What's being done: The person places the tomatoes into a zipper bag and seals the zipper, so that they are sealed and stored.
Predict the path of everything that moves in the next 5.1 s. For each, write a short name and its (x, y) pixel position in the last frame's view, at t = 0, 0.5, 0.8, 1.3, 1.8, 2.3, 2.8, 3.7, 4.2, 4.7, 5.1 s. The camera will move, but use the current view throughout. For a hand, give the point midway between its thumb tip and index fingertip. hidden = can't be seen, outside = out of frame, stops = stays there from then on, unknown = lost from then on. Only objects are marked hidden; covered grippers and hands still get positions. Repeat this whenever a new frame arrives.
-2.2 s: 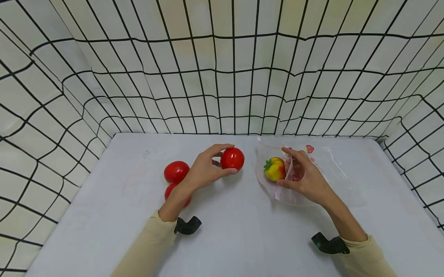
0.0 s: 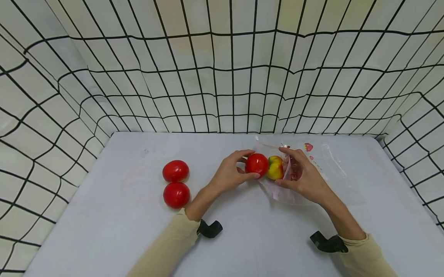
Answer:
red tomato: (257, 165) (262, 165) (265, 164) (269, 163) (271, 163) (275, 163) stops
left hand: (247, 163) (250, 164) (253, 164) (255, 164) (256, 164) (258, 165) (249, 162) (227, 155) (213, 151) (198, 148) (186, 149)

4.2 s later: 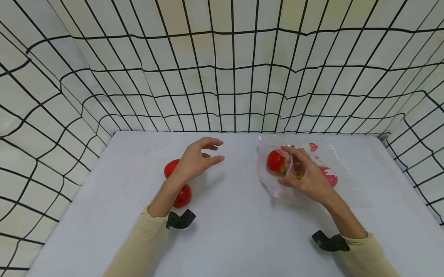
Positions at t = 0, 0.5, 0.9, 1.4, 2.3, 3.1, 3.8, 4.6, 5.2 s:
red tomato: (173, 169) (173, 169) (173, 169) (173, 169) (173, 169) (178, 170) (178, 169) (186, 157) (199, 157)
left hand: (214, 150) (199, 147) (187, 149) (182, 154) (180, 160) (174, 166) (174, 167) (181, 154) (193, 153)

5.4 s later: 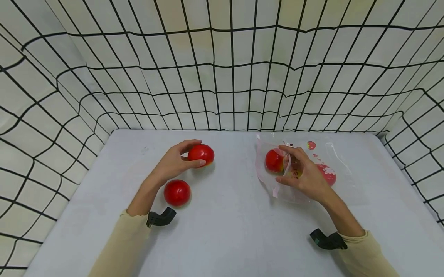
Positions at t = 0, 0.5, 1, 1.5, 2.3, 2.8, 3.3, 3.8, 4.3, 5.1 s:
red tomato: (201, 155) (210, 157) (219, 157) (227, 158) (236, 159) (243, 161) (251, 161) (255, 164) (261, 165) (270, 168)
left hand: (195, 152) (204, 154) (213, 155) (220, 156) (226, 158) (234, 160) (241, 160) (247, 162) (250, 163) (258, 167)

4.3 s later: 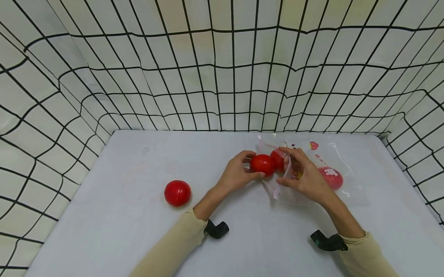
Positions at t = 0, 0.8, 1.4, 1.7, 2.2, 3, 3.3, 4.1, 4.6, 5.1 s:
red tomato: (262, 165) (271, 169) (278, 171) stops
left hand: (251, 164) (259, 167) (261, 170) (261, 171) (249, 164) (224, 162) (213, 165) (192, 173) (183, 182) (174, 192)

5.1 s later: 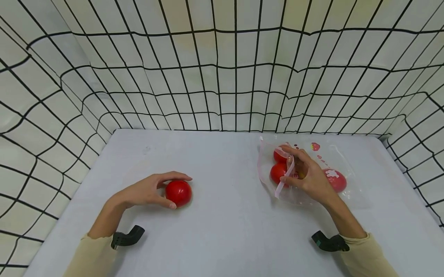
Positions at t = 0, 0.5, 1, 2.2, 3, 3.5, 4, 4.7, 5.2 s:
red tomato: (178, 192) (182, 189) (196, 180) (219, 164) (235, 161) (245, 161) (254, 161) (263, 159) (267, 159)
left hand: (175, 192) (178, 190) (192, 180) (212, 163) (227, 160) (238, 160) (246, 159) (251, 160) (255, 158)

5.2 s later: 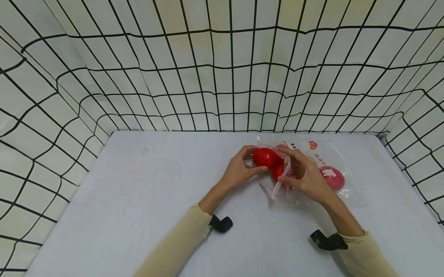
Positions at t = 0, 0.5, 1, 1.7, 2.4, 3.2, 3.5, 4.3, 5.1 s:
red tomato: (281, 152) hidden hidden (284, 146) (282, 147) (259, 147) (240, 141) (230, 145) (223, 144)
red tomato: (280, 175) (280, 175) (280, 175) (282, 179) (285, 181) (282, 178) (271, 167) (269, 165) (263, 162)
red tomato: (265, 158) (265, 161) (264, 160) (270, 159) (270, 163) (259, 162) (247, 158) (246, 163) (242, 162)
clear zipper bag with pink print: (308, 170) (304, 168) (301, 167) (298, 166) (293, 167) (274, 164) (261, 158) (256, 154) (249, 153)
yellow tomato with green stem: hidden hidden hidden hidden hidden (279, 155) (259, 150) (248, 147) (242, 145)
left hand: (253, 158) (255, 155) (254, 159) (243, 149) (242, 155) (225, 151) (216, 142) (215, 148) (206, 151)
right hand: (269, 164) (270, 163) (270, 163) (270, 163) (274, 164) (282, 165) (286, 167) (295, 162) (293, 167)

